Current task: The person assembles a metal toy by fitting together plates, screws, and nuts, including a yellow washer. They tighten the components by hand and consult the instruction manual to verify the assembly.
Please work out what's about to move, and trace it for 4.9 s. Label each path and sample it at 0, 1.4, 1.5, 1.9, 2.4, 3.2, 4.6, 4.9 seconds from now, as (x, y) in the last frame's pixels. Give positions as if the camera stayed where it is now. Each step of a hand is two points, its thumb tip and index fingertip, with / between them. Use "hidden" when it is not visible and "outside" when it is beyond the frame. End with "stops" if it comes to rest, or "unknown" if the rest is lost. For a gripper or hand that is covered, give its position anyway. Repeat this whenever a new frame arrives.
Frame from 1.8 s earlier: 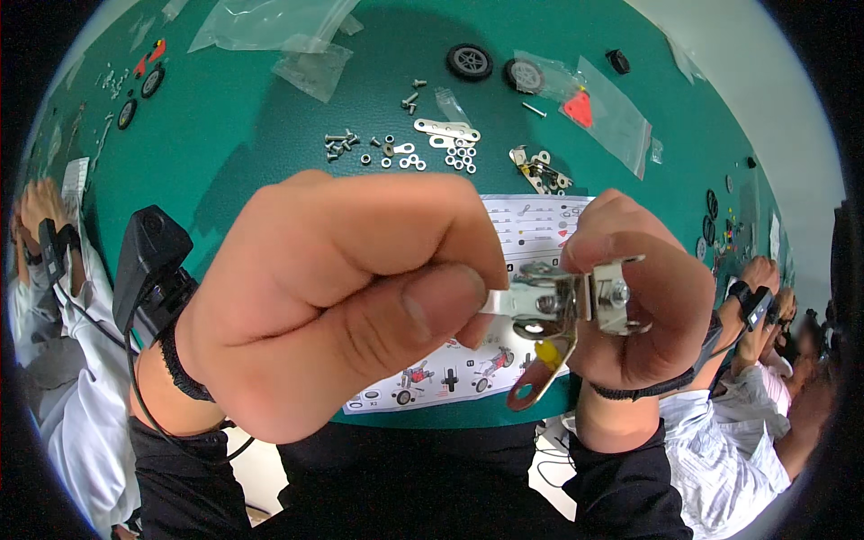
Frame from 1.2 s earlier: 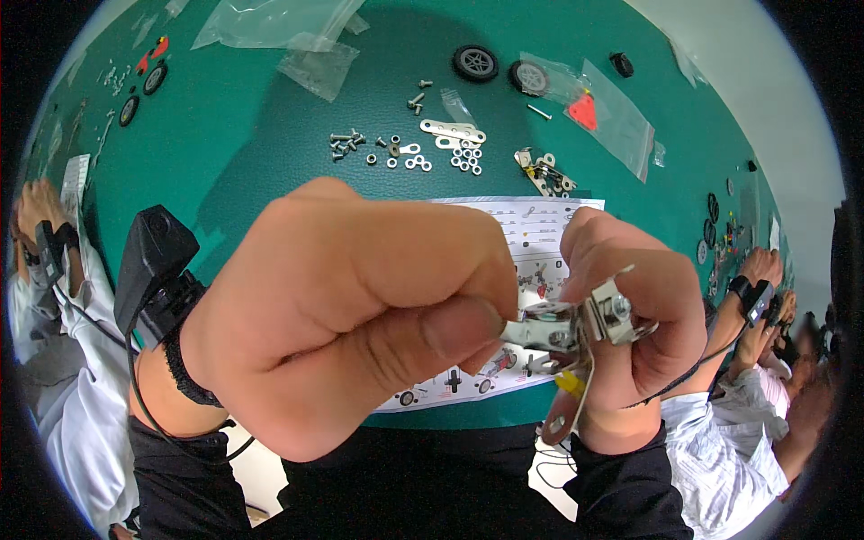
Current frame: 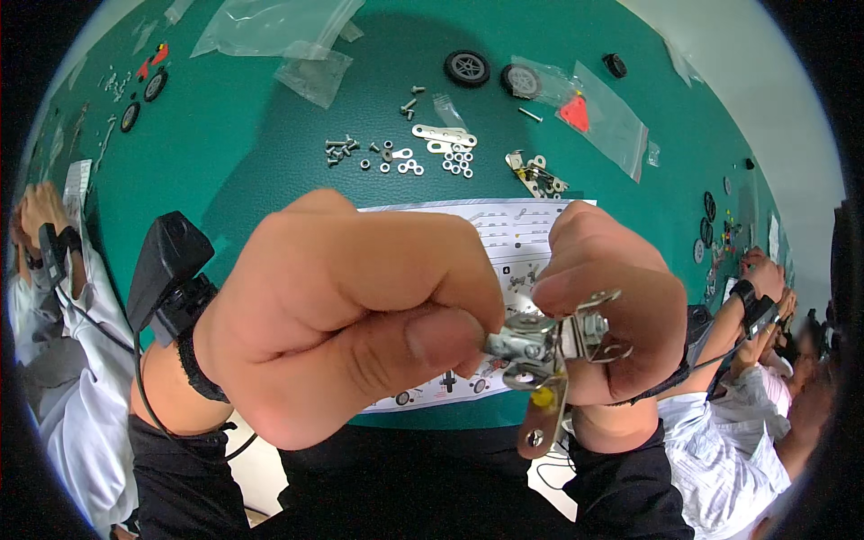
metal bracket assembly with yellow washer: (559, 354) (553, 328) (557, 340) (552, 386) (538, 400) (502, 423) (497, 313) (509, 206)
small flat metal wrench: (497, 346) (494, 325) (496, 337) (496, 380) (486, 401) (455, 416) (453, 318) (439, 199)
left hand: (524, 348)/(440, 346) (509, 323)/(431, 338) (516, 330)/(426, 351) (509, 422)/(422, 383) (493, 421)/(403, 391) (445, 411)/(375, 405) (415, 329)/(381, 326) (396, 201)/(404, 186)
right hand: (512, 360)/(538, 300) (519, 348)/(552, 283) (527, 350)/(554, 292) (546, 386)/(556, 342) (532, 433)/(551, 373) (506, 458)/(508, 404) (523, 312)/(534, 341) (538, 235)/(522, 239)

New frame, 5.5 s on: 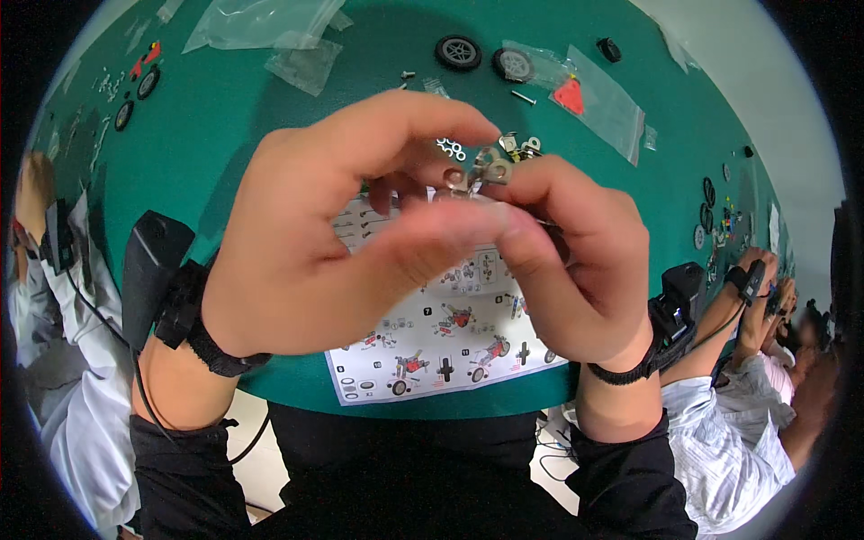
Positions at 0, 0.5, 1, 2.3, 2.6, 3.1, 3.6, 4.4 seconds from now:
left hand: (441, 213)/(463, 145) (441, 243)/(459, 119) (424, 204)/(469, 121) (437, 186)/(458, 145) (440, 185)/(469, 138) (432, 201)/(463, 170) (406, 200)/(432, 139) (414, 189)/(425, 138)
right hand: (510, 219)/(496, 206) (510, 227)/(502, 216) (500, 221)/(484, 202) (566, 186)/(570, 158) (560, 202)/(564, 178) (509, 233)/(503, 161) (527, 213)/(536, 148) (543, 207)/(529, 158)

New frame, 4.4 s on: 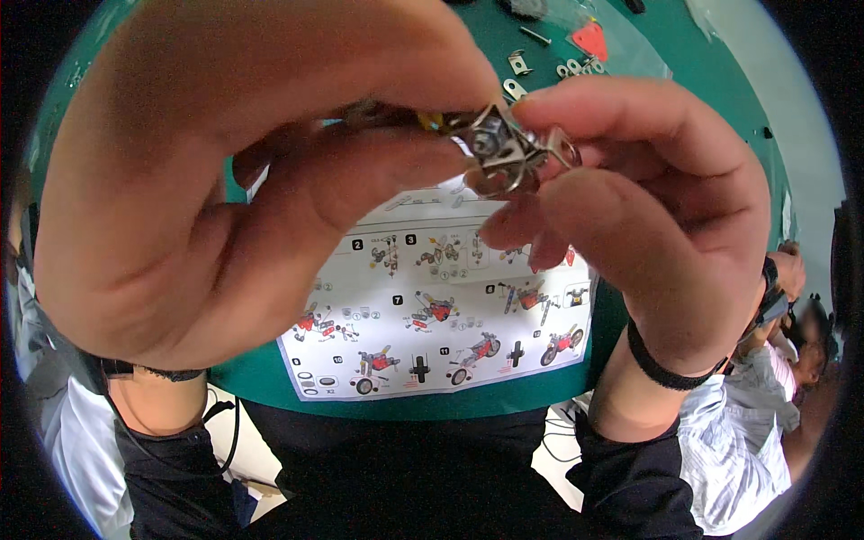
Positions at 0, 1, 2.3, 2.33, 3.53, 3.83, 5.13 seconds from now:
metal bracket assembly with yellow washer: (499, 146) (487, 139) (488, 119) (487, 117) (490, 117) (486, 125) (467, 105)
left hand: (377, 152)/(387, 73) (416, 181)/(428, 67) (368, 151)/(351, 12) (375, 152)/(358, 10) (420, 173)/(426, 22) (419, 167)/(430, 22) (349, 145)/(358, 73)
right hand: (573, 182)/(553, 108) (571, 179)/(565, 104) (558, 166)/(533, 97) (559, 168)/(535, 96) (566, 179)/(553, 112) (546, 189)/(552, 119) (512, 179)/(505, 79)

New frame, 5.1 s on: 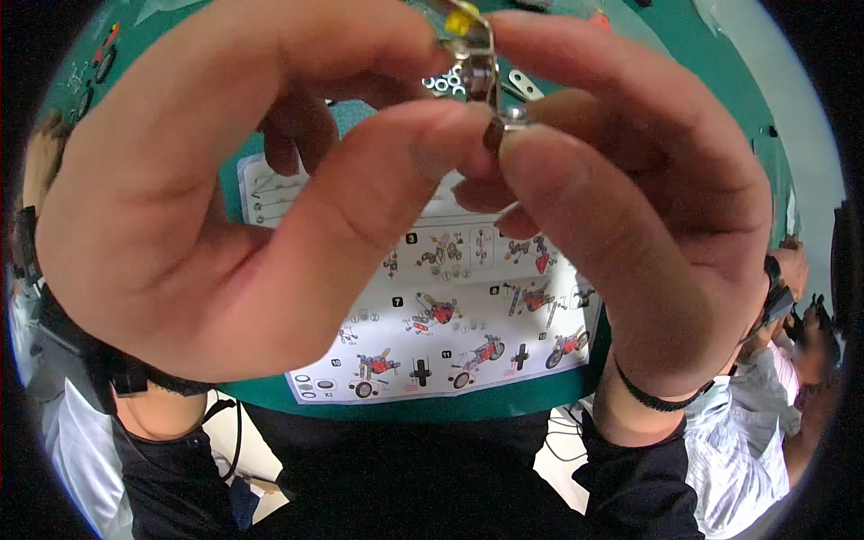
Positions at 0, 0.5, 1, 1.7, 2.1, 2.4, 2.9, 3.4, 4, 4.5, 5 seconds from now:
metal bracket assembly with yellow washer: (482, 74) (478, 89) (471, 97) (454, 99) (457, 111) (456, 115) (457, 107) (513, 145) (516, 152) (499, 174) (522, 225)
left hand: (340, 122)/(351, 39) (389, 138)/(402, 52) (392, 132)/(388, 63) (417, 122)/(417, 67) (399, 129)/(417, 75) (392, 132)/(416, 76) (394, 129)/(419, 71) (424, 126)/(505, 33) (509, 162)/(584, 36) (442, 166)/(478, 83) (463, 227)/(446, 132)
right hand: (537, 162)/(526, 47) (512, 187)/(516, 43) (510, 182)/(520, 51) (495, 174)/(489, 80) (490, 204)/(476, 88) (491, 206)/(480, 88) (500, 196)/(469, 80) (579, 140)/(479, 67) (579, 160)/(486, 80) (554, 223)/(504, 170) (607, 270)/(510, 215)

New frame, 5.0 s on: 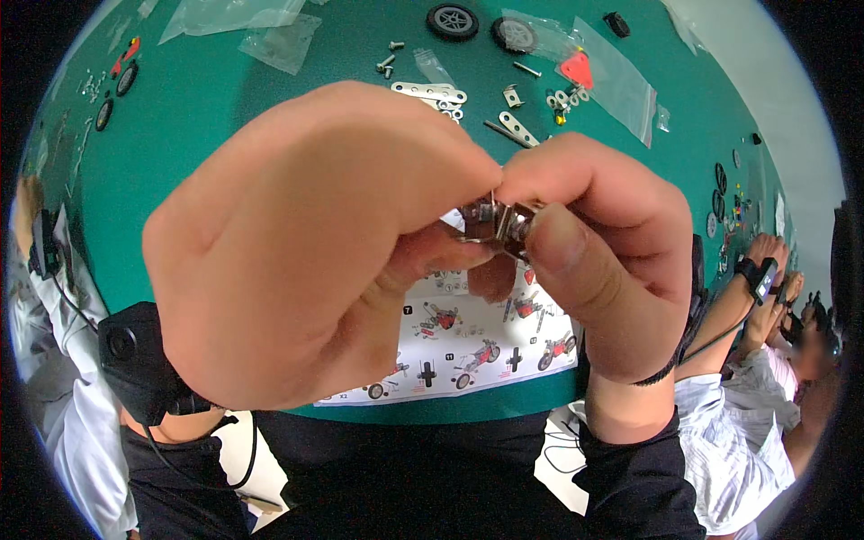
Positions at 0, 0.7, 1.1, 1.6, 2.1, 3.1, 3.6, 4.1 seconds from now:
metal bracket assembly with yellow washer: (497, 223) (510, 233) (549, 244) (528, 264) (523, 285) (534, 271) (533, 242) (537, 236)
left hand: (457, 227)/(446, 163) (427, 219)/(479, 171) (417, 235)/(491, 174) (427, 241)/(461, 173) (422, 250)/(450, 173) (455, 326)/(444, 194) (458, 308)/(436, 162) (425, 257)/(446, 170)
right hand: (551, 243)/(490, 220) (562, 226)/(480, 220) (570, 320)/(500, 203) (542, 381)/(493, 232) (528, 426)/(482, 239) (640, 285)/(523, 238) (632, 257)/(508, 207) (663, 251)/(506, 202)

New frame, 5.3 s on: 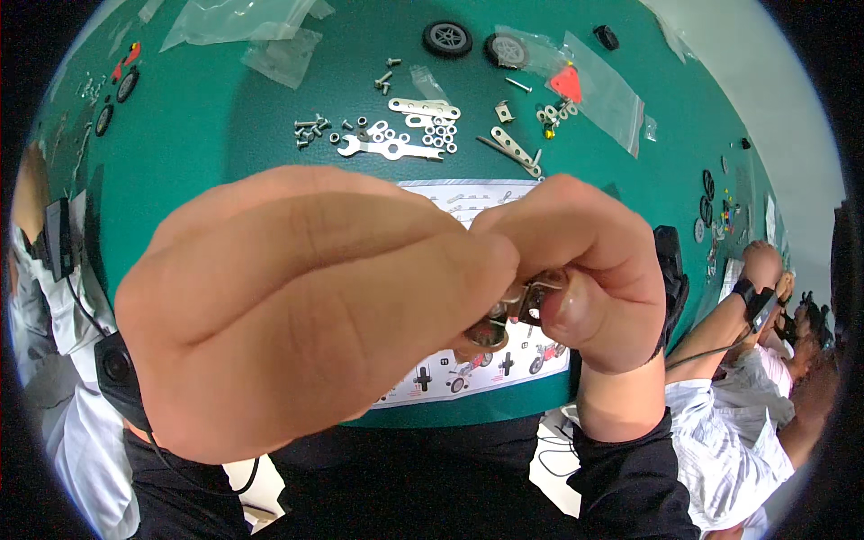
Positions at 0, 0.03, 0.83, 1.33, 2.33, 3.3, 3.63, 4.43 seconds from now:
metal bracket assembly with yellow washer: (506, 310) (506, 311) (499, 282) (507, 285) (498, 300) (476, 241) (452, 234) (487, 217)
left hand: (386, 285)/(467, 249) (387, 286)/(465, 249) (415, 269)/(457, 224) (433, 297)/(476, 233) (390, 296)/(436, 237) (465, 357)/(412, 124) (431, 213)/(406, 173) (315, 174)/(359, 55)
right hand: (564, 354)/(480, 281) (562, 357)/(479, 283) (561, 309)/(473, 246) (566, 283)/(474, 248) (587, 352)/(489, 283) (489, 297)/(496, 222) (466, 298)/(480, 213) (526, 251)/(505, 214)

